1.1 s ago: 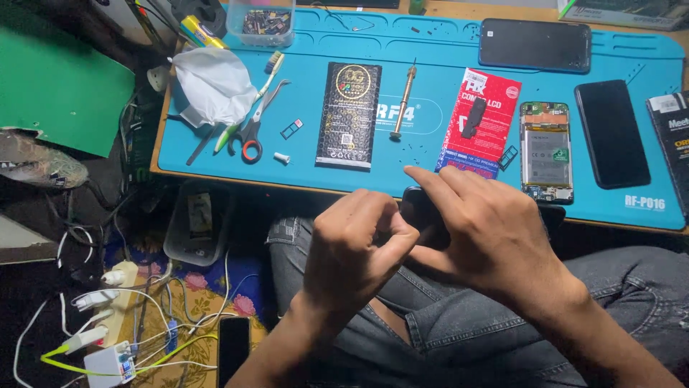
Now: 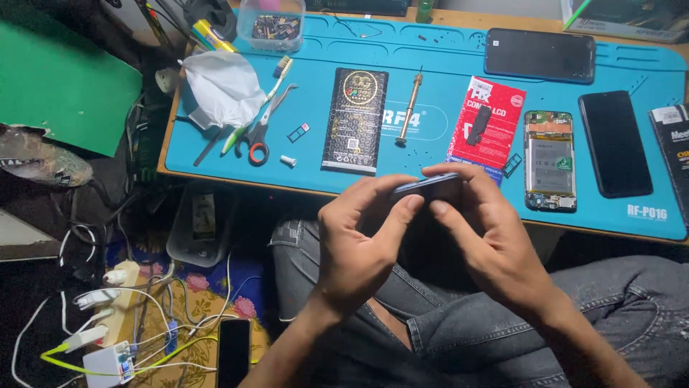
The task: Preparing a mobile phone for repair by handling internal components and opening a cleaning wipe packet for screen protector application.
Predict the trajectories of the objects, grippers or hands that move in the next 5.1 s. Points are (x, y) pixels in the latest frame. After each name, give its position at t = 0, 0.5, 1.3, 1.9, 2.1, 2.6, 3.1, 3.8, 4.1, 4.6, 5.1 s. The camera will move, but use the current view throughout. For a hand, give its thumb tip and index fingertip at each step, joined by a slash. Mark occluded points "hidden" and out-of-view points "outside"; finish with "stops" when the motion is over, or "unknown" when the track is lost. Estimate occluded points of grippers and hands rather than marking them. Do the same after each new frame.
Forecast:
dark blue-grey smartphone: (430, 199) (429, 214) (472, 193) (499, 164) (483, 178) (507, 186) (486, 195) (486, 175) (478, 181) (535, 175) (531, 179)
left hand: (415, 197)/(415, 182) (426, 215)/(427, 199) (445, 206)/(439, 172) (453, 144)/(454, 128) (503, 139)/(488, 113) (486, 139)/(485, 126) (459, 161)/(463, 147) (424, 214)/(439, 229) (417, 221)/(438, 233) (548, 243)/(530, 214) (511, 167)/(509, 153)
right hand: (435, 205)/(425, 175) (434, 221)/(436, 204) (492, 204)/(502, 182) (519, 186)/(525, 163) (494, 207)/(472, 177) (565, 186)/(466, 187) (498, 197)/(480, 162) (505, 184)/(493, 162) (500, 191)/(490, 159) (569, 165)/(491, 158) (577, 167)/(513, 157)

